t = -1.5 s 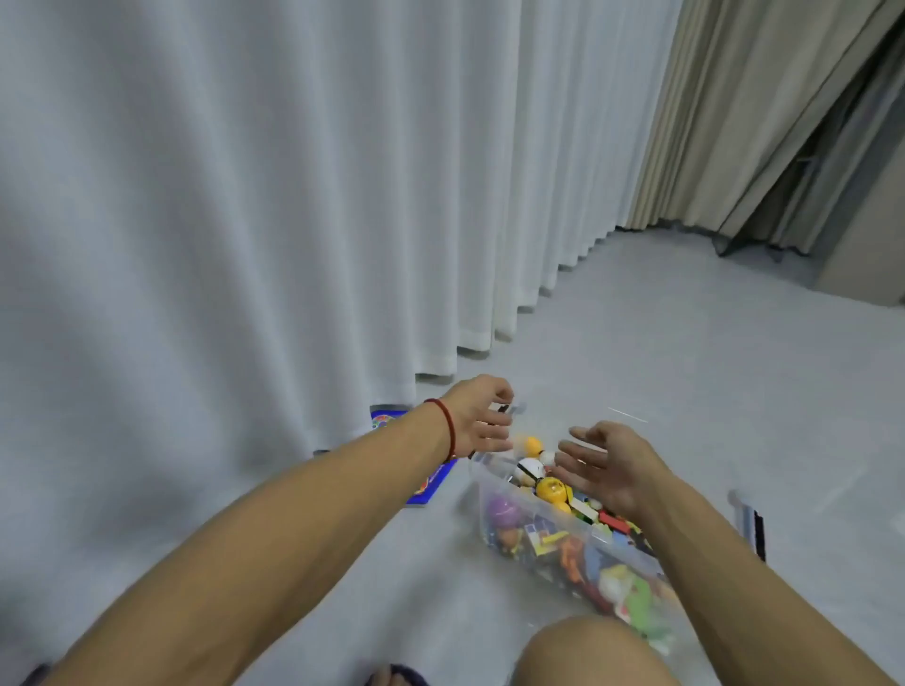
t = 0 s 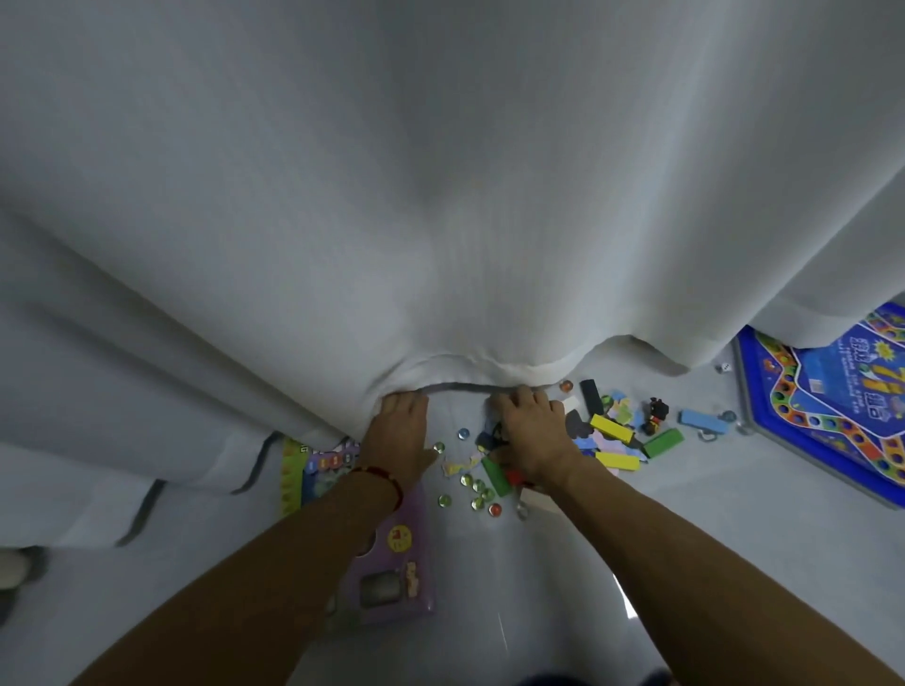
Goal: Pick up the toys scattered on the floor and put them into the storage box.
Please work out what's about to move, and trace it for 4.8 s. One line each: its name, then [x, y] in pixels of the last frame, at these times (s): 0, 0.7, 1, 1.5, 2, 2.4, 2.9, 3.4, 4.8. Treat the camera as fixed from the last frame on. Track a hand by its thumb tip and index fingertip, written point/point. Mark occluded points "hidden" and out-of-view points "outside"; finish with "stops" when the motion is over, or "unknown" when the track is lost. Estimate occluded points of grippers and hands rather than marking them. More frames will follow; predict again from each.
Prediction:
black block and blue picture piece: [491, 438] [494, 412] [460, 410] [495, 424] [539, 439] [598, 489] [792, 554] hidden hidden
marbles and small trinkets: [454, 455] [454, 455] [454, 455] [458, 442] [462, 429] [472, 436] [543, 410] hidden hidden
left hand: [436, 452]/[423, 402] [412, 456]/[422, 433] [413, 429]/[418, 405] [420, 397]/[423, 394] [449, 429]/[462, 415] [471, 441]/[471, 429] [576, 427]/[565, 424] unknown
right hand: [496, 450]/[496, 402] [496, 424]/[501, 405] [474, 418]/[455, 400] [445, 446]/[432, 425] [517, 415]/[507, 413] [581, 459]/[566, 447] [771, 530]/[729, 492] unknown

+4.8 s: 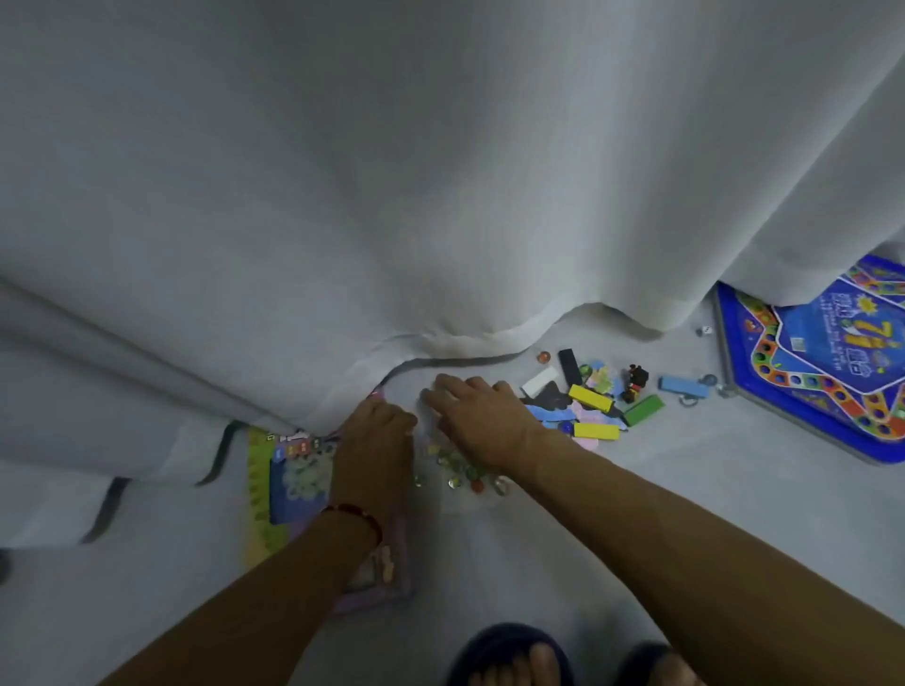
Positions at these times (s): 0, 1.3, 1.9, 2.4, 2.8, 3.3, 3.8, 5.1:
small dark cutout piece: hidden hidden [409, 438] outside hidden hidden hidden hidden
green glass marbles: [455, 472] hidden hidden outside hidden hidden hidden hidden
mixed colored marbles: hidden hidden hidden hidden hidden [520, 510] [469, 396] [560, 361]
left hand: [404, 434]/[412, 437] [420, 448]/[424, 444] [437, 435]/[423, 434] outside unknown
right hand: [442, 414]/[427, 384] [448, 479]/[451, 455] [485, 427]/[481, 414] outside unknown

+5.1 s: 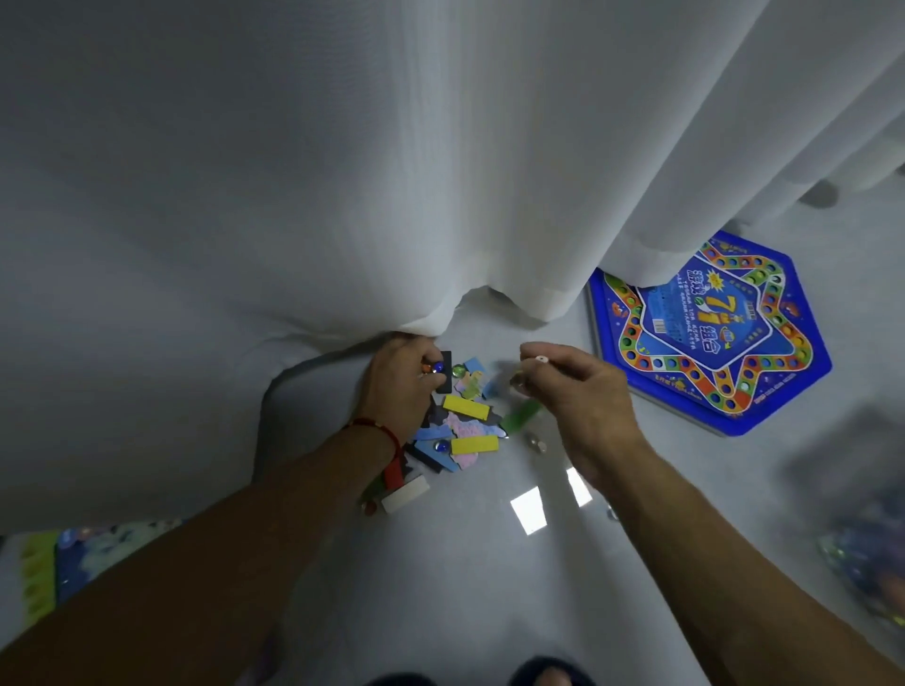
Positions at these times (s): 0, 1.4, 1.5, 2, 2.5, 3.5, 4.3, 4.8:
small dark toy figure: [526, 379] hidden hidden outside outside hidden hidden hidden
mixed colored marbles: [433, 368] [320, 555] [320, 549] outside hidden hidden hidden hidden
red and green blocks: [389, 475] [389, 475] [389, 475] [389, 475] [389, 475] [389, 475] [381, 515] [381, 513]
left hand: [437, 371]/[433, 362] [323, 563]/[320, 568] [320, 561]/[320, 561] [841, 647]/[831, 634] unknown
right hand: [530, 364]/[527, 349] [683, 505]/[694, 491] [684, 509]/[689, 496] outside/[896, 621] unknown

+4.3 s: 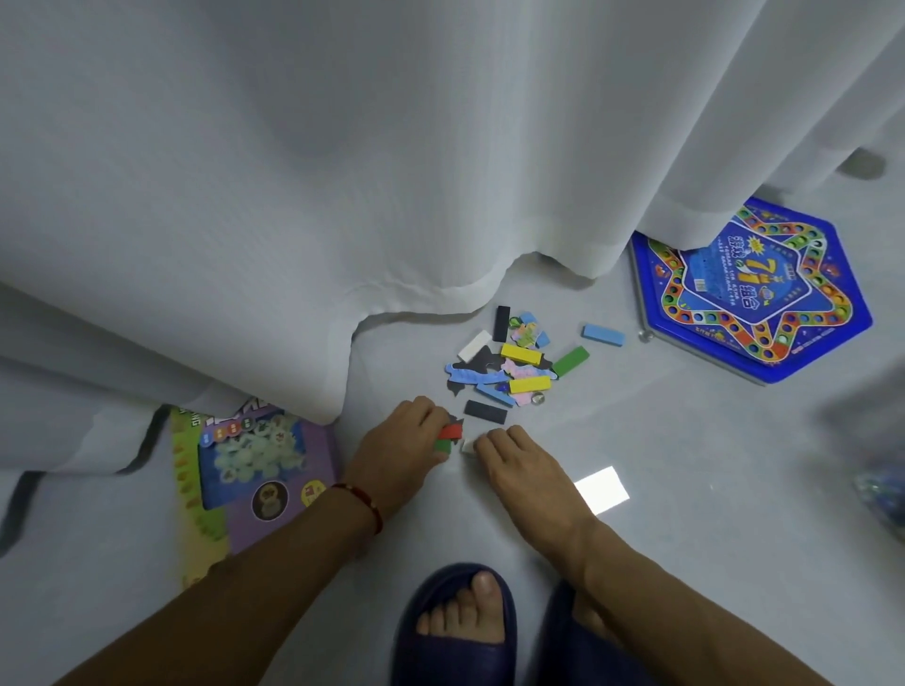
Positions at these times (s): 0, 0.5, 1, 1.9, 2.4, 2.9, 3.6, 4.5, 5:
red and green blocks: [448, 436] [448, 435] [447, 443] outside hidden hidden hidden hidden hidden
blue and black blocks: [489, 405] [489, 405] [481, 414] outside hidden hidden hidden hidden hidden
yellow block: [529, 385] [529, 385] [529, 385] hidden hidden [523, 385] [520, 381] outside hidden
small yellow picture piece: hidden hidden hidden hidden [534, 540] [479, 441] [471, 398] hidden hidden
left hand: [446, 451]/[448, 419] [446, 453]/[447, 419] [451, 447]/[443, 425] outside outside [475, 458]/[482, 422] [476, 400]/[478, 378] outside [460, 397]/[460, 373]
right hand: [484, 488]/[479, 455] [509, 375]/[509, 403] [480, 414]/[495, 396] outside outside [532, 403]/[537, 374] [542, 411]/[537, 368] outside [689, 403]/[682, 375]

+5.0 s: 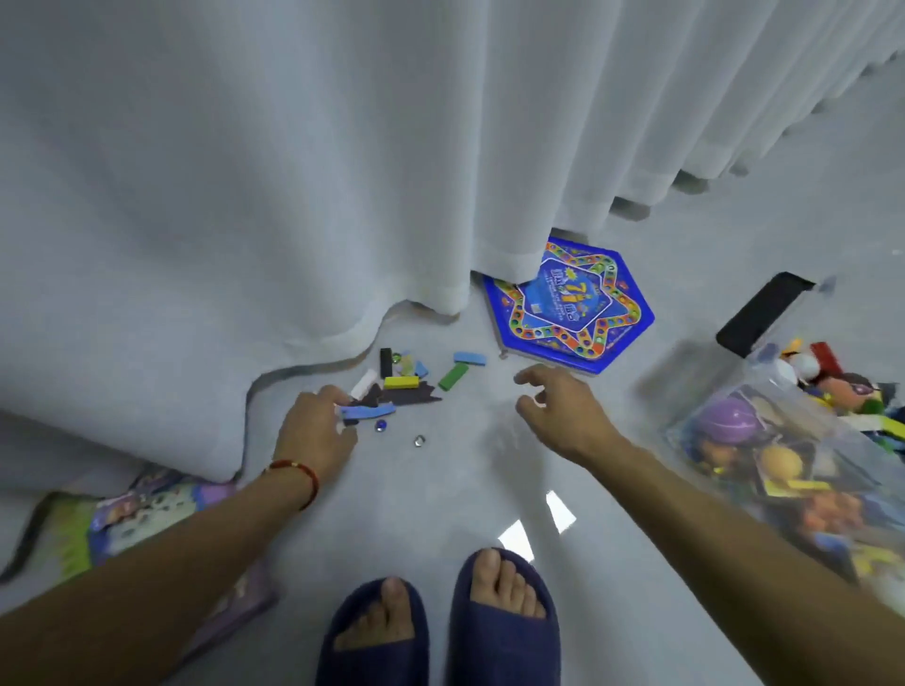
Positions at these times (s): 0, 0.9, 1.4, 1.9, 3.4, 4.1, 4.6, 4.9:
long blue cutout piece: [366, 412] [366, 417] [365, 431] [401, 471] hidden hidden hidden hidden
light blue block: [470, 358] [466, 375] [451, 406] [500, 477] hidden hidden hidden hidden
green block: [452, 376] [452, 376] [476, 419] [502, 467] hidden hidden hidden hidden
blue glass marble: [380, 426] [380, 426] [380, 426] [380, 426] [380, 426] [380, 426] [445, 464] hidden
left hand: [348, 431]/[347, 410] [358, 426]/[355, 414] [349, 446]/[348, 433] [402, 481]/[397, 479] [607, 470]/[627, 465] [396, 467]/[413, 443] [412, 459]/[413, 435] [389, 418]/[385, 412]
right hand: [521, 396]/[516, 377] [472, 381]/[469, 367] [467, 429]/[454, 399] [519, 490]/[517, 470] [809, 647]/[803, 641] [521, 481]/[509, 457] [439, 468]/[431, 457] [419, 390]/[422, 398]

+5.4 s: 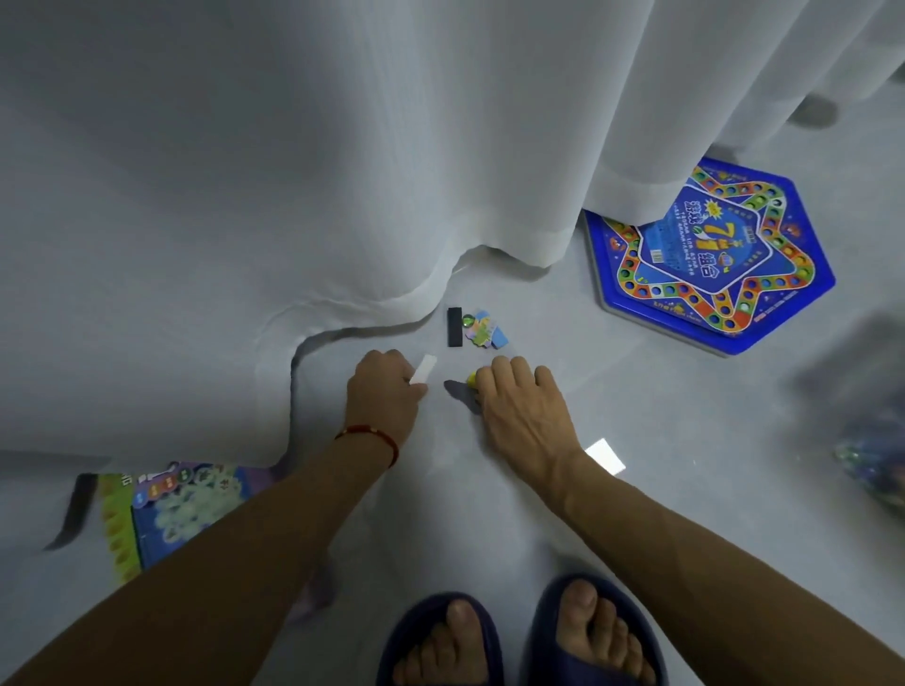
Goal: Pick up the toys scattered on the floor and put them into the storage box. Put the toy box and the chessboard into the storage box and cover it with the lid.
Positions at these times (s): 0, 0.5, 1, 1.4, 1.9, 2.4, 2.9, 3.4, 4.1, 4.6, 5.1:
white block: [423, 371] [443, 383] [457, 373] [574, 388] outside hidden hidden hidden hidden hidden hidden
yellow block and gray cutout piece: [467, 389] [494, 405] [475, 406] [623, 451] outside hidden hidden hidden hidden hidden hidden
black block: [454, 327] [454, 327] [454, 327] [454, 327] [454, 327] [454, 327] [449, 332] [445, 337] [571, 388] hidden hidden
colorful cartoon cutout piece: [484, 331] [484, 331] [484, 331] [484, 331] [484, 331] [484, 331] hidden hidden [593, 425] hidden hidden
left hand: [420, 382]/[409, 377] [431, 398]/[433, 394] [451, 389]/[452, 381] [567, 416]/[565, 411] unknown
right hand: [471, 376]/[499, 398] [502, 401]/[505, 397] [511, 433]/[511, 427] [644, 451]/[657, 478] outside [708, 388]/[685, 377] [474, 336]/[472, 291] [465, 345]/[466, 316] [598, 421]/[594, 421] outside outside/[701, 601]

